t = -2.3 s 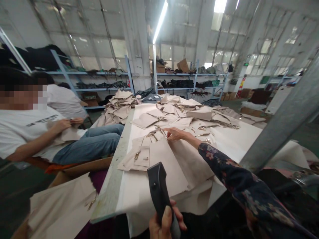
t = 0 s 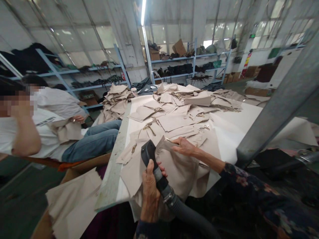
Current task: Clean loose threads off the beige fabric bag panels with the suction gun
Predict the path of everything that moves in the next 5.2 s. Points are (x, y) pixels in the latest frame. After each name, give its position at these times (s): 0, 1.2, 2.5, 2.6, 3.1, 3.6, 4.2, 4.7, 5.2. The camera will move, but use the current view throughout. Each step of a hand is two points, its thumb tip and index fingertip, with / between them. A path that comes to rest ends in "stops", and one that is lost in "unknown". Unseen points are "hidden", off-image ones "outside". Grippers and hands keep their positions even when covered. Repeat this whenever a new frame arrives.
black suction gun with hose: (156, 170) (152, 179) (142, 186) (146, 184) (130, 190) (135, 195) (132, 184) (87, 224) (126, 186)
beige fabric bag panel: (167, 169) (165, 176) (173, 170) (173, 169) (170, 169) (161, 171) (163, 173) (57, 169) (68, 206)
left hand: (153, 159)/(160, 163) (149, 173)/(159, 176) (137, 178)/(151, 182) (140, 173)/(154, 177) (126, 183)/(140, 185) (130, 192)/(146, 194) (127, 176)/(140, 178) (92, 224)/(112, 214) (127, 185)/(138, 185)
right hand: (174, 148)/(175, 150) (169, 159)/(160, 153) (167, 149)/(158, 147) (168, 149)/(158, 147) (169, 138)/(168, 141) (153, 141)/(159, 143) (154, 156)/(160, 161) (93, 134)/(98, 141) (172, 129)/(172, 129)

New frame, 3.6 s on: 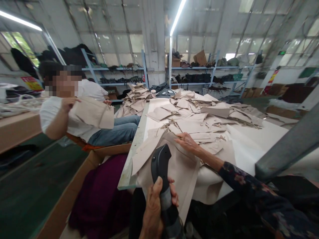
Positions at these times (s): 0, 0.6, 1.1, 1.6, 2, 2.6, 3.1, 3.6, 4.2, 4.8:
black suction gun with hose: (162, 179) (159, 170) (129, 190) (153, 171) (172, 168) (176, 154) (170, 158) (175, 155) (173, 148) (172, 143)
beige fabric bag panel: (174, 169) (176, 172) (91, 147) (92, 180) stops
beige fabric bag panel: hidden hidden (189, 126) (188, 125) (185, 133) (189, 128) (196, 127) (199, 124) (188, 130) (191, 135)
left hand: (160, 175)/(171, 181) (156, 163)/(164, 167) (134, 190)/(143, 189) (155, 170)/(161, 173) (175, 166)/(180, 172) (176, 144)/(178, 152) (170, 149)/(174, 157) (176, 145)/(178, 153) (175, 143)/(179, 151) (175, 137)/(177, 144)
right hand: (176, 139)/(181, 142) (176, 152)/(180, 158) (131, 123)/(131, 130) (189, 133)/(189, 133) (190, 134)/(187, 134) (199, 130)/(196, 130) (184, 147)/(181, 144) (182, 140)/(182, 141) (182, 121)/(181, 122) (181, 125)/(178, 129)

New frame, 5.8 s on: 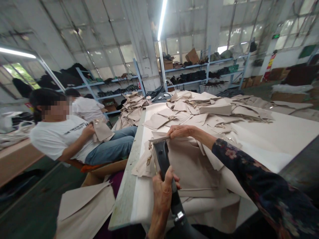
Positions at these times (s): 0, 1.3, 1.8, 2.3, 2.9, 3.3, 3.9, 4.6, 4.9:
black suction gun with hose: (165, 167) (158, 168) (152, 173) (145, 183) (141, 190) (140, 190) (149, 188) (145, 196) (137, 205)
beige fabric bag panel: (188, 163) hidden (188, 169) (187, 172) (184, 168) (163, 141) (168, 175) (174, 186) (169, 184)
left hand: (171, 166)/(175, 175) (162, 166)/(166, 170) (156, 169)/(159, 173) (151, 180)/(154, 183) (145, 188)/(151, 190) (144, 190)/(152, 194) (152, 186)/(160, 189) (145, 191)/(155, 193) (137, 198)/(149, 198)

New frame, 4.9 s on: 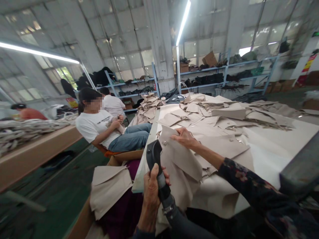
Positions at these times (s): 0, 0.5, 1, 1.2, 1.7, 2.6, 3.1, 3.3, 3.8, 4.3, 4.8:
black suction gun with hose: (157, 169) (146, 181) (155, 185) (165, 178) (162, 175) (163, 160) (164, 159) (161, 159) (163, 164) (153, 170) (151, 182)
beige fabric bag panel: (179, 163) (183, 112) (182, 149) (183, 149) (184, 149) (185, 154) (186, 160) (188, 165) (188, 169) (179, 132) (176, 144)
left hand: (158, 163)/(165, 168) (148, 179)/(154, 183) (157, 179)/(162, 187) (168, 174)/(172, 183) (164, 167)/(167, 175) (165, 156)/(168, 164) (167, 157)/(171, 163) (164, 157)/(168, 163) (165, 162)/(169, 167) (156, 167)/(161, 172) (153, 178)/(158, 184)
right hand: (170, 135)/(176, 138) (166, 134)/(166, 136) (185, 167)/(182, 163) (185, 167)/(181, 163) (185, 167)/(181, 163) (178, 134)/(176, 135) (178, 137)/(174, 143) (178, 142)/(175, 147) (179, 145)/(175, 147) (185, 108)/(181, 110) (173, 161)/(171, 160)

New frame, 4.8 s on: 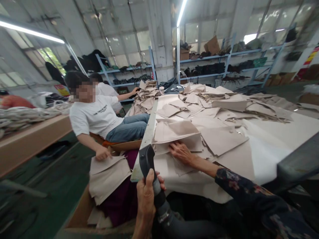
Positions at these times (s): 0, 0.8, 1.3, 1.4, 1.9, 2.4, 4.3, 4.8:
black suction gun with hose: (150, 173) (159, 172) (161, 163) (155, 166) (167, 163) (172, 169) hidden hidden
beige fabric bag panel: (175, 135) (176, 141) (177, 145) (177, 144) (173, 141) (169, 141) (109, 153) (118, 180)
beige fabric bag panel: (223, 138) (223, 138) (223, 138) (223, 138) (223, 138) (223, 138) (223, 138) (209, 126)
left hand: (153, 169)/(157, 174) (162, 169)/(167, 176) (164, 162)/(168, 168) (159, 165)/(163, 170) (171, 164)/(174, 169) (178, 171)/(180, 176) unknown
right hand: (172, 152)/(171, 151) (173, 135)/(175, 136) (173, 138)/(175, 143) (172, 144)/(173, 147) (195, 143)/(195, 145) (192, 143)/(192, 147) (136, 124)/(137, 122) (204, 133)/(201, 134)

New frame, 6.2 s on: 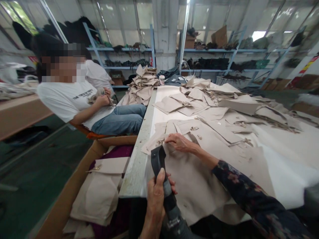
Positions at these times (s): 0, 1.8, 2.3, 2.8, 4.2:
black suction gun with hose: (161, 173) (166, 176) (166, 178) (195, 175) (209, 164)
beige fabric bag panel: (199, 176) (192, 176) (193, 173) (205, 173) (213, 172)
left hand: (164, 168)/(170, 175) (168, 166)/(171, 176) (169, 169)/(171, 176) (203, 172)/(197, 178) (214, 155)/(210, 162)
right hand: (169, 142)/(165, 146) (173, 144)/(169, 145) (206, 140)/(204, 147) (214, 143)/(214, 147) (215, 149)/(208, 148)

